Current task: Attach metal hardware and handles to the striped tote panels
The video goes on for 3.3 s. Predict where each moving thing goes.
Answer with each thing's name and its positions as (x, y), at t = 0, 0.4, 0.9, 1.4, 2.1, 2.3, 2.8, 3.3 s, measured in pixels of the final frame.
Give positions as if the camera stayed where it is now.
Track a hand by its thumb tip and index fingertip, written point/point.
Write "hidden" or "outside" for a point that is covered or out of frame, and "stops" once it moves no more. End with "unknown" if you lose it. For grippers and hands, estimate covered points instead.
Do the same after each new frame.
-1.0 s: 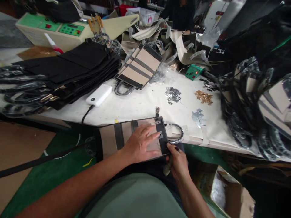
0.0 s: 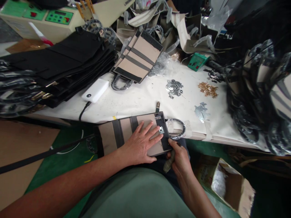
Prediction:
gray-handled hand tool: (169, 163) (169, 163) (186, 160) (172, 125) (168, 126) (163, 127) (156, 129) (163, 127)
right hand: (170, 139)/(171, 145) (170, 139)/(172, 146) (174, 145)/(178, 154) (187, 110)/(185, 121) (168, 116)/(170, 126) (157, 123)/(162, 133) (147, 127)/(154, 137) (165, 115)/(170, 127)

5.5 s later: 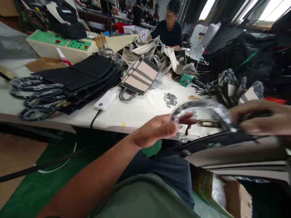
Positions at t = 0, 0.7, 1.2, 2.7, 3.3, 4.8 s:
striped tote panel with handles: (241, 154) (174, 148) (174, 143) (172, 142) (174, 143) (177, 146)
gray-handled hand tool: (257, 115) (162, 119) (163, 116) (164, 127) (175, 131) (187, 97)
left hand: (178, 126)/(194, 119) (155, 138)/(155, 141) (157, 134)/(156, 137) (156, 132)/(155, 134) (156, 133)/(156, 136) (159, 129)/(162, 120)
right hand: (218, 127)/(217, 123) (154, 125)/(158, 123) (156, 116)/(159, 112) (148, 117)/(154, 125) (161, 119)/(164, 127) (164, 123)/(162, 123)

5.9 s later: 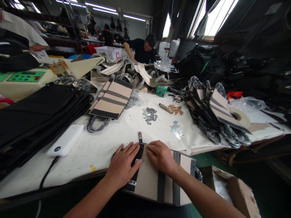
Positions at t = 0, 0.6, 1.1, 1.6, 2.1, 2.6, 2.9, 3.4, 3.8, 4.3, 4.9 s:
striped tote panel with handles: (164, 176) (160, 174) (158, 181) (157, 178) (157, 178) (157, 179) (158, 180) (159, 181) (160, 180) (160, 164) (158, 173)
gray-handled hand tool: (166, 108) (166, 108) (166, 108) (166, 108) (166, 108) (166, 108) (166, 108) (166, 108) (166, 108) (165, 109) (161, 132)
small silver backing plate: hidden (178, 134) (141, 147) (141, 147) (141, 148) stops
left hand: (140, 159)/(141, 146) (141, 161)/(141, 146) (141, 162)/(139, 144) (141, 162)/(139, 144) (141, 157)/(142, 146) (140, 151)/(142, 148) (141, 151)/(142, 148) (141, 150)/(142, 148) (139, 150)/(142, 149) (140, 149)/(142, 149) (142, 149)/(143, 149)
right hand: (150, 149)/(147, 145) (180, 134)/(181, 134) (142, 148)/(143, 150) (142, 150)/(143, 152) (142, 149)/(143, 150) (145, 149)/(143, 150) (145, 150)/(144, 151) (145, 150)/(144, 152) (146, 151)/(143, 153) (160, 109)/(162, 105) (165, 124)/(163, 122)

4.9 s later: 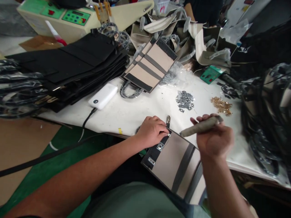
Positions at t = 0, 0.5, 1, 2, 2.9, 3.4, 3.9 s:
gray-handled hand tool: (201, 127) (184, 137) (179, 135) (178, 139) (177, 144) (168, 131) (171, 142)
left hand: (168, 134)/(169, 134) (167, 134)/(169, 134) (164, 131)/(167, 128) (167, 133)/(165, 130) (167, 133)/(165, 130) (169, 133)/(163, 129) (167, 133)/(165, 131)
right hand: (219, 122)/(214, 117) (199, 126)/(196, 137) (176, 126)/(176, 137) (184, 126)/(184, 138) (180, 128)/(182, 141) (164, 121)/(169, 133) (178, 129)/(180, 139)

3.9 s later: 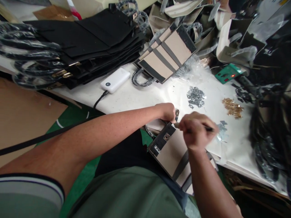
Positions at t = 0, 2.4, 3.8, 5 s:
striped tote panel with handles: (182, 160) outside stops
striped tote panel with handles: (168, 54) (168, 54) (171, 70) (130, 156)
gray-handled hand tool: (193, 127) hidden (218, 105) (218, 105)
left hand: (174, 125)/(172, 123) (170, 101)/(167, 97) (162, 89)/(169, 84) (182, 134)/(189, 111)

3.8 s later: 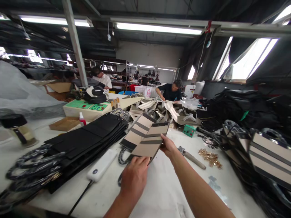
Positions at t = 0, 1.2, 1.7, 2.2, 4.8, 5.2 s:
striped tote panel with handles: (151, 142) outside outside outside outside outside
left hand: (145, 165)/(150, 158) (151, 217)/(160, 189) outside/(166, 200) (160, 209)/(172, 194) outside/(170, 210) outside/(169, 203)

